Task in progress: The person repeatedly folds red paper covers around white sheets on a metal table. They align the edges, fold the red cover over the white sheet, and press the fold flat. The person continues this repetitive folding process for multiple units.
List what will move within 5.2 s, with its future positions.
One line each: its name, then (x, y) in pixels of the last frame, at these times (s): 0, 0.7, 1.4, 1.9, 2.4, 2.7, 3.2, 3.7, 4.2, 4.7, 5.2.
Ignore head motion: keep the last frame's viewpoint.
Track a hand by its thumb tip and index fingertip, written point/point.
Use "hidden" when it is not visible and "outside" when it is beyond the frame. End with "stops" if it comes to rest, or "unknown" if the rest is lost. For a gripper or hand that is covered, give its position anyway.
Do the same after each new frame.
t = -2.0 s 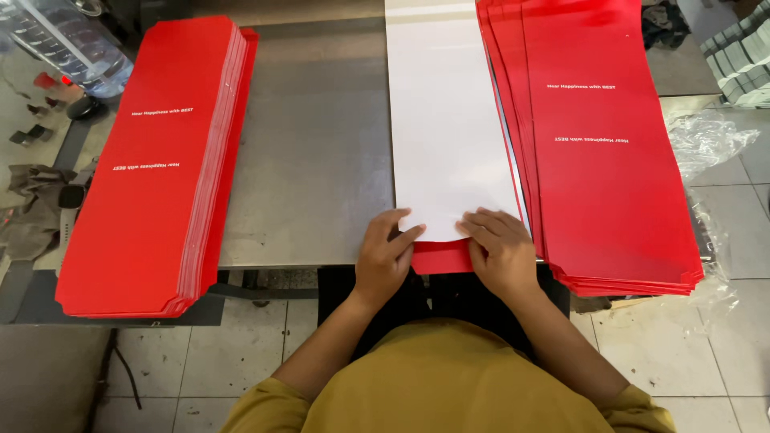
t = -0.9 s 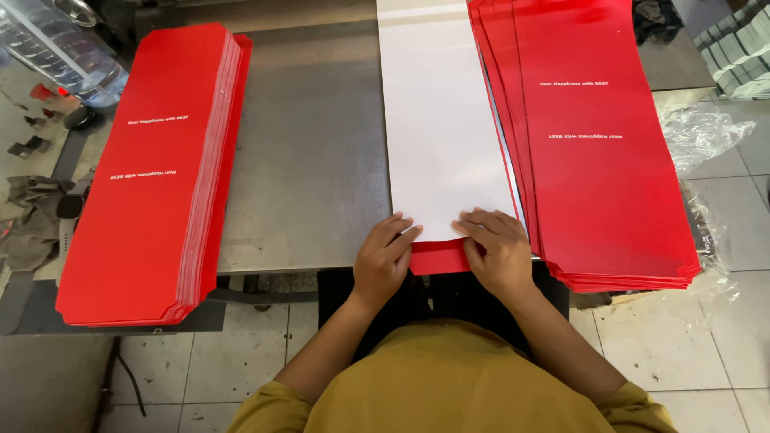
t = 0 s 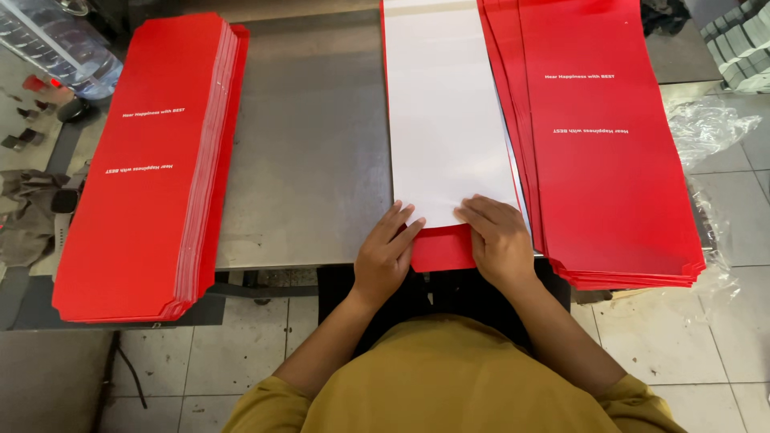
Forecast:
red and white paper sheet: (445, 106) (440, 103) (437, 100) (433, 103) (435, 98) (438, 96) (437, 92) (427, 60) stops
left hand: (412, 233)/(425, 221) (411, 232)/(423, 218) (424, 240)/(425, 223) stops
right hand: (472, 216)/(456, 210) (471, 219)/(463, 212) (472, 219)/(462, 212) (471, 220)/(461, 211) (471, 215)/(460, 204) (466, 218)/(461, 200) (461, 218)/(460, 194) stops

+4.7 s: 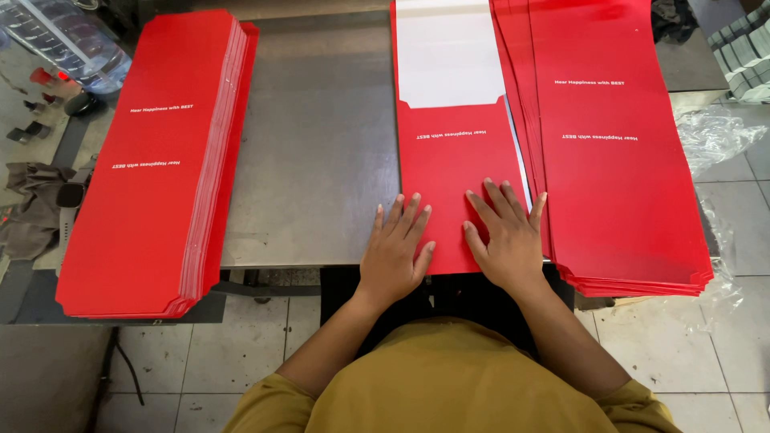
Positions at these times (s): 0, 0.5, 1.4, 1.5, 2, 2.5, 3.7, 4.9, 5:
red and white paper sheet: (457, 174) (457, 174) (457, 174) (457, 174) (457, 174) (451, 159) (453, 154) (453, 154) (451, 143)
left hand: (433, 245)/(430, 210) (432, 244)/(428, 208) (409, 231)/(415, 206) (410, 230)/(415, 206) (410, 231)/(413, 206) (440, 267)/(429, 225) (411, 266)/(396, 282) (423, 261)/(410, 263) (423, 263)/(413, 258)
right hand: (467, 222)/(468, 195) (469, 224)/(471, 195) (472, 280)/(469, 227) (471, 280)/(469, 228) (474, 286)/(470, 234) (527, 223)/(532, 183) (479, 279)/(490, 265) (474, 284)/(473, 251) (469, 285)/(469, 239)

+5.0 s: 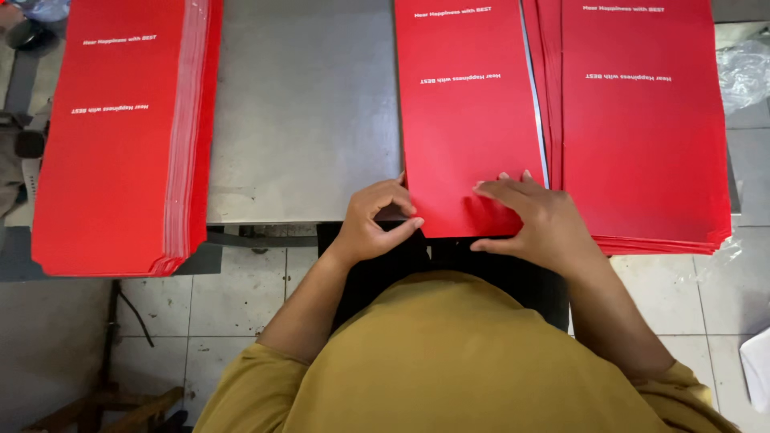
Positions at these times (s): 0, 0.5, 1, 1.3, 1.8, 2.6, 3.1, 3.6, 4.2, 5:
red and white paper sheet: (468, 81) (464, 73) (516, 70) (488, 84) (472, 52) (468, 34) (468, 30) (471, 8) (471, 1) outside
left hand: (425, 222)/(414, 215) (412, 213)/(400, 161) (425, 218)/(421, 174) (426, 214)/(422, 169) (423, 208)/(413, 162) outside (533, 244)/(548, 182) (525, 246)/(547, 183) stops
right hand: (474, 243)/(476, 194) (480, 212)/(472, 176) (555, 197)/(585, 172) (521, 225)/(522, 218) (508, 194)/(505, 183) (495, 166)/(496, 178) (497, 170)/(495, 172) (495, 151)/(492, 151) (495, 149)/(494, 153) (493, 147)/(494, 158)

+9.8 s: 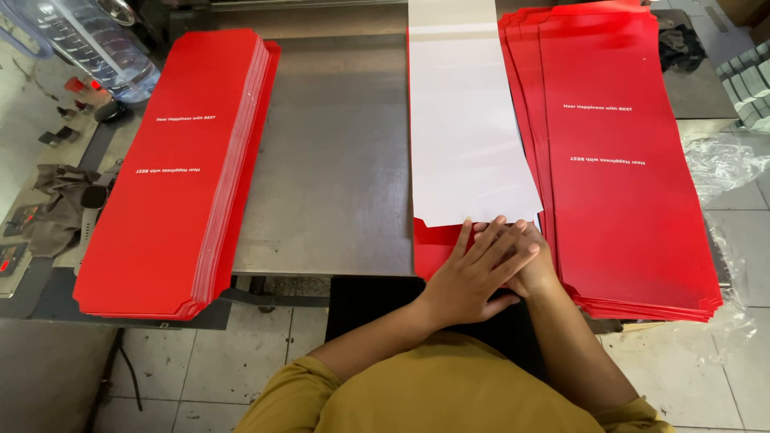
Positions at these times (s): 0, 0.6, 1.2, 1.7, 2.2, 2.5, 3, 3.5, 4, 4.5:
red and white paper sheet: (466, 107) (466, 108) (467, 105) (470, 105) (468, 106) (467, 107) (467, 108) (465, 105) (463, 124) (463, 124)
left hand: (516, 298)/(538, 249) (521, 298)/(536, 250) (470, 258)/(459, 225) (470, 261)/(458, 227) (468, 262)/(453, 232) (467, 261)/(454, 233) (467, 262)/(457, 232) (466, 260)/(456, 224) (444, 241)/(430, 200) (422, 235)/(410, 200)
right hand: (494, 219)/(492, 226) (490, 217)/(488, 229) (498, 224)/(489, 225) (495, 236)/(498, 207) (498, 227)/(483, 223) (497, 228)/(483, 223) (497, 229)/(484, 222) (498, 227)/(482, 216) (498, 233)/(482, 225) (475, 295)/(474, 237)

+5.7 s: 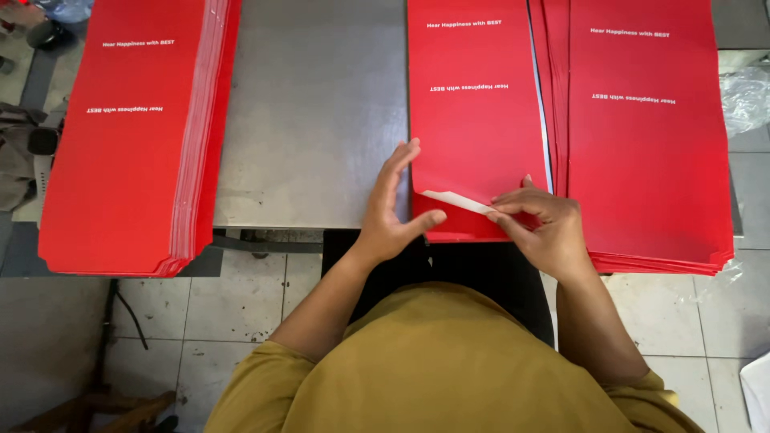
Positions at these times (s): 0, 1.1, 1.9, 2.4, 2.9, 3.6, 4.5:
red and white paper sheet: hidden (463, 196) (467, 209) (467, 209) (467, 209) (469, 178) (469, 205)
left hand: (448, 218)/(418, 149) (453, 221)/(428, 194) (451, 218)/(421, 197) (446, 223)/(427, 211) (446, 229)/(444, 227) (444, 209)/(416, 195) (446, 213)/(433, 185)
right hand: (491, 217)/(496, 211) (494, 217)/(510, 215) (496, 222)/(510, 221) (494, 237)/(497, 201) (532, 189)/(521, 196) (510, 196)/(512, 195) (482, 229)/(496, 195)

